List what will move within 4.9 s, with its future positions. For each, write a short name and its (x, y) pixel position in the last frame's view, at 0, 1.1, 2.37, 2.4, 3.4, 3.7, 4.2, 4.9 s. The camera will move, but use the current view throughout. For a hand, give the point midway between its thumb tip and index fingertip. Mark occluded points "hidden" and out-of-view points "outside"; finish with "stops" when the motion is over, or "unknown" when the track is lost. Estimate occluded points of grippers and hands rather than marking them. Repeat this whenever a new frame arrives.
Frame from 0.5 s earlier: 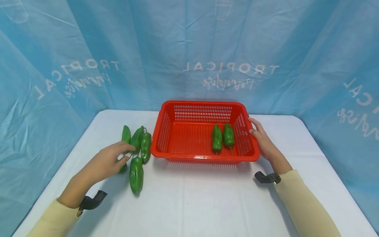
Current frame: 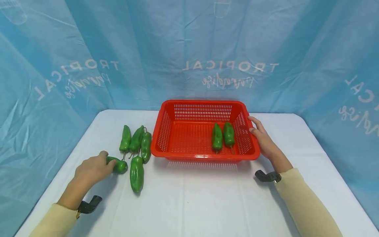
green pepper: (116, 165) (105, 165) (100, 163) (99, 161) (100, 132) (103, 134) (112, 134) (129, 116)
left hand: (111, 159) (105, 158) (104, 154) (103, 153) (100, 128) (104, 130) (112, 130) (132, 111)

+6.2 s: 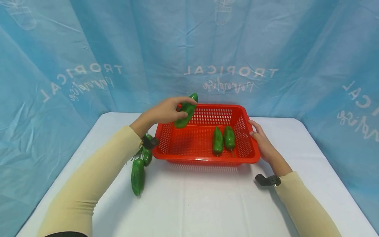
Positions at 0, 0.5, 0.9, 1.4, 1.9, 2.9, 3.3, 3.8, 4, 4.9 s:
green pepper: (187, 111) (196, 113) (199, 117) (203, 122) (204, 129) (200, 137) (199, 138) (198, 138) (201, 138) (206, 140)
left hand: (193, 110) (202, 113) (205, 116) (209, 120) (211, 127) (206, 133) (204, 135) (204, 133) (205, 133) (210, 134)

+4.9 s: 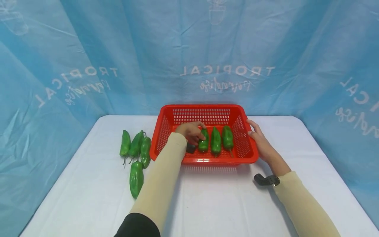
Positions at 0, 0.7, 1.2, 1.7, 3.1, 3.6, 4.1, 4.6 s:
left hand: (207, 134) (211, 134) (212, 135) (212, 133) (164, 151) (150, 152) (143, 163) (139, 176)

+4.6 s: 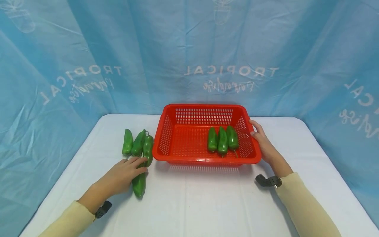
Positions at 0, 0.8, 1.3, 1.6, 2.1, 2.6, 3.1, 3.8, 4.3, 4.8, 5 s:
green pepper: (139, 179) (145, 177) (144, 181) (144, 181) (136, 172) (142, 156) (153, 156) (177, 142) (185, 130) (181, 125) (179, 125)
left hand: (141, 175) (151, 178) (151, 182) (151, 181) (142, 169) (147, 159) (157, 159) (183, 144) (191, 130) (187, 123) (187, 123)

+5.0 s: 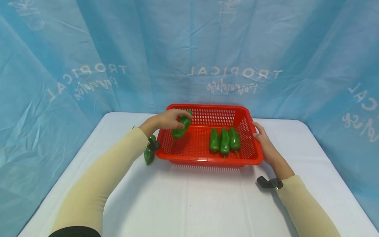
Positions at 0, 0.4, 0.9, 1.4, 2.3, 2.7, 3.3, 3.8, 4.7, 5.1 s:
green pepper: (182, 125) (184, 126) (182, 127) (182, 129) (187, 137) (185, 137) (187, 136) (190, 139) (199, 140) (201, 140)
left hand: (190, 123) (190, 125) (189, 125) (190, 128) (192, 134) (191, 134) (192, 132) (194, 134) (203, 136) (204, 136)

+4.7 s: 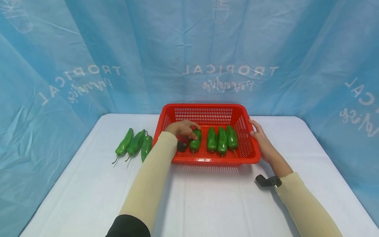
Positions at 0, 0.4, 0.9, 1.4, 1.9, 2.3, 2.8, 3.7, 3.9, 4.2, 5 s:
left hand: (200, 135) (201, 135) (202, 135) (203, 135) (194, 127) (186, 125) (157, 129) (133, 132) (130, 131) (128, 130) (130, 140)

